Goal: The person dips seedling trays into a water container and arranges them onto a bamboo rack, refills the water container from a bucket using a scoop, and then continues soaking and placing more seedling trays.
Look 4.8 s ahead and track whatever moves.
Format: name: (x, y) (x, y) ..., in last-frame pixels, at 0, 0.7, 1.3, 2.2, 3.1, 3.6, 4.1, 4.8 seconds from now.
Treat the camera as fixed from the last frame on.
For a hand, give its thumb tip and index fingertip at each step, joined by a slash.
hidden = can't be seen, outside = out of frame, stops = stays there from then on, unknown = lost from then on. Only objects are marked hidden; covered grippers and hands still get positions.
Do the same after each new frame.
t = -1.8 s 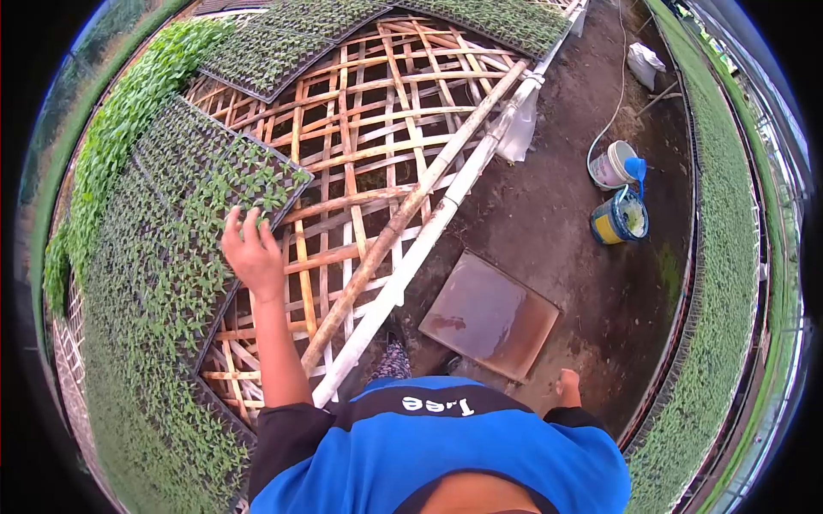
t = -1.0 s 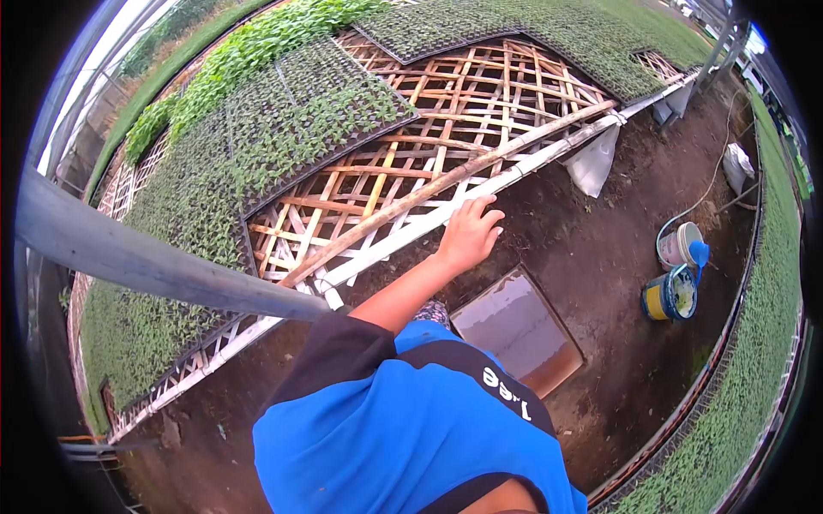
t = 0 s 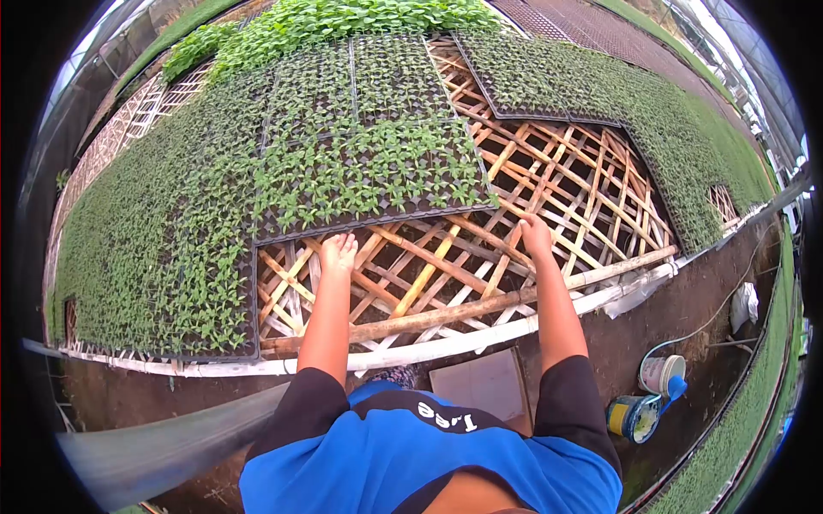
black seedling tray: (368, 173) (386, 209) (388, 222) (365, 214) (320, 242) stops
left hand: (335, 235)/(339, 233) (341, 248)/(341, 252) (356, 270)/(353, 270) (291, 214)/(288, 222) (256, 218)/(250, 218) (248, 233)/(246, 231) (282, 152)/(282, 144) (556, 349)/(564, 342)
right hand: (523, 221)/(523, 214) (521, 257)/(526, 256) (462, 137)/(463, 135) (399, 160)/(405, 155) (365, 219)/(371, 215) (358, 224)/(361, 222) (466, 251)/(464, 243) outside

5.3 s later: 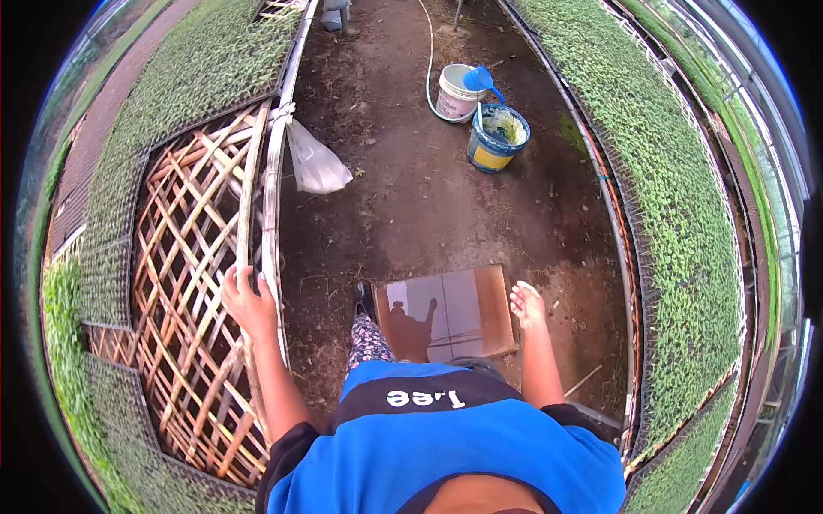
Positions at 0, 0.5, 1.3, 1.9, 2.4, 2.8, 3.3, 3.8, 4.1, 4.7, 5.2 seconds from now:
left hand: (259, 280)/(248, 270) (266, 127)/(261, 117) (413, 37)/(411, 32) (434, 13)/(435, 11) (456, 36)/(459, 35) (466, 53)/(470, 54) (451, 67)/(458, 68) (454, 66)/(457, 68) (459, 51)/(461, 50) (449, 51)/(450, 51) (458, 54)/(459, 54)
right hand: (522, 286)/(520, 283) (497, 210)/(501, 212) (530, 96)/(530, 100) (524, 89)/(526, 96) (486, 102)/(486, 111) (463, 108)/(463, 115) (488, 71)/(490, 75) (461, 66)/(460, 68) (471, 62)/(470, 68) (488, 73)/(494, 73) (483, 66)/(488, 65)

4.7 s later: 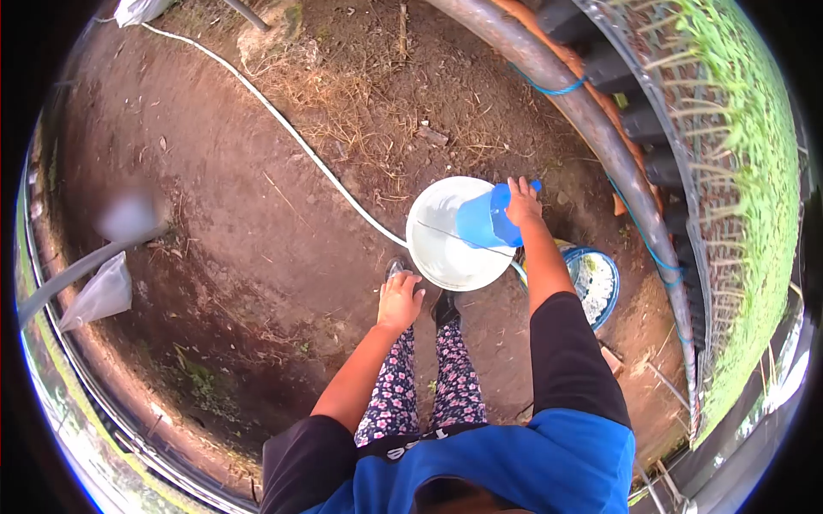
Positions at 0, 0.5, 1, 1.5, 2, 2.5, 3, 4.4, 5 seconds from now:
white bucket with wire handle: (460, 234) (460, 234) (460, 234) (460, 234) (467, 240) (462, 231) (447, 245) (408, 405) (502, 443)
blue plastic scoop: (492, 217) (489, 224) (506, 224) (504, 244) (438, 239) (321, 355) (361, 454) (603, 460) (612, 429)
left hand: (421, 294)/(418, 280) (455, 300)/(451, 286) (499, 287)/(498, 280) (515, 296)/(518, 286) (440, 305)/(412, 266) (331, 399)/(289, 391) (378, 484)/(372, 487) (597, 460)/(605, 453) (597, 437)/(603, 427)
right hand: (508, 207)/(513, 183) (507, 234)/(516, 220) (514, 271)/(522, 248) (509, 308)/(537, 275) (478, 258)/(485, 230) (462, 261)/(467, 263) (450, 266)/(458, 277) (404, 452)/(412, 452) (511, 477)/(509, 478)

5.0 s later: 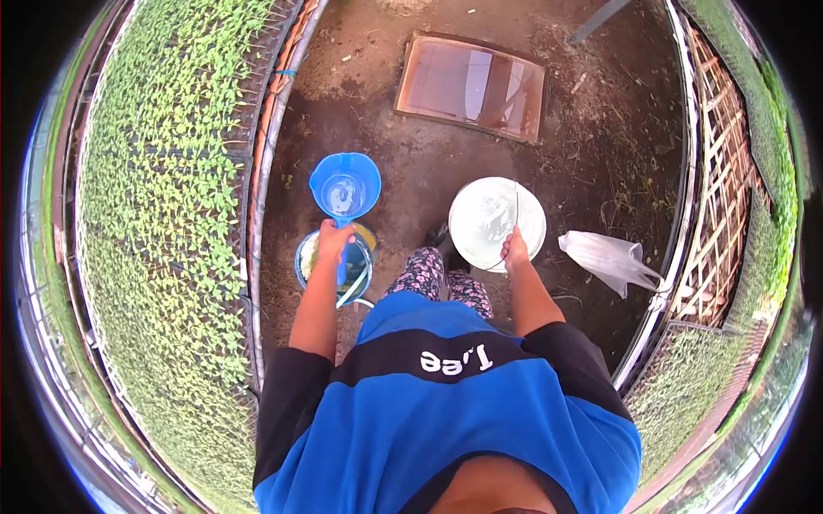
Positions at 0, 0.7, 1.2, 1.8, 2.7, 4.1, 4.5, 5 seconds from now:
white bucket with wire handle: (496, 224) (407, 150) (380, 139) stops
blue plastic scoop: (345, 188) (336, 179) (326, 183) (337, 135) (381, 130) (383, 153) (372, 142) (395, 151)
left hand: (353, 226)/(342, 222) (346, 212)/(338, 212) (338, 210)/(330, 212) (368, 148)/(367, 150) (359, 158)/(340, 156) (370, 152)/(348, 161) stops
right hand: (518, 224)/(512, 238) (411, 126)/(409, 139) (373, 112)/(370, 126) (368, 143)/(371, 160) (403, 119)/(401, 118) (393, 153)/(392, 151) (387, 141)/(385, 138) (407, 148)/(399, 147)

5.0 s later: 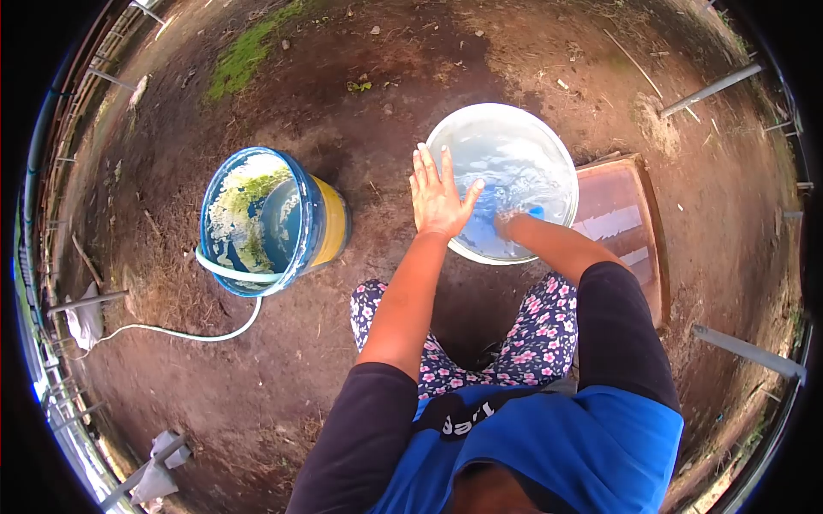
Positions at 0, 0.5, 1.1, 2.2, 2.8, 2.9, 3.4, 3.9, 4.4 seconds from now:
blue plastic scoop: (487, 217) (482, 186) (490, 214) (493, 220) (488, 182) (492, 174) (488, 211) (502, 187) (499, 209)
right hand: (503, 233)/(496, 220) (474, 198)/(476, 190) (496, 238)/(492, 228) (493, 237)/(495, 229) (491, 197)/(496, 188) (497, 204)/(501, 194) (488, 225)/(490, 212) (487, 192)/(488, 180) (496, 236)/(494, 228)

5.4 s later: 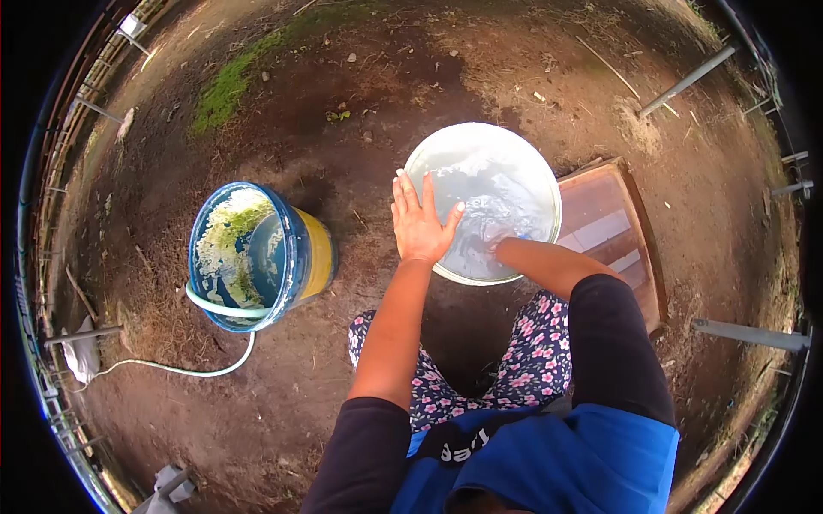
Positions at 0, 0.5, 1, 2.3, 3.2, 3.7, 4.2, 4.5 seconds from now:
blue plastic scoop: (480, 229) (490, 211) (498, 231) (480, 230) (483, 238) (498, 211) (475, 246) (486, 219)
right hand: (477, 246)/(478, 240) (474, 217)/(478, 213) (482, 243)/(485, 238) (470, 237)/(472, 230) (481, 246)/(481, 238) (489, 229)/(492, 222) (480, 250)/(480, 242) (467, 224)/(471, 217)

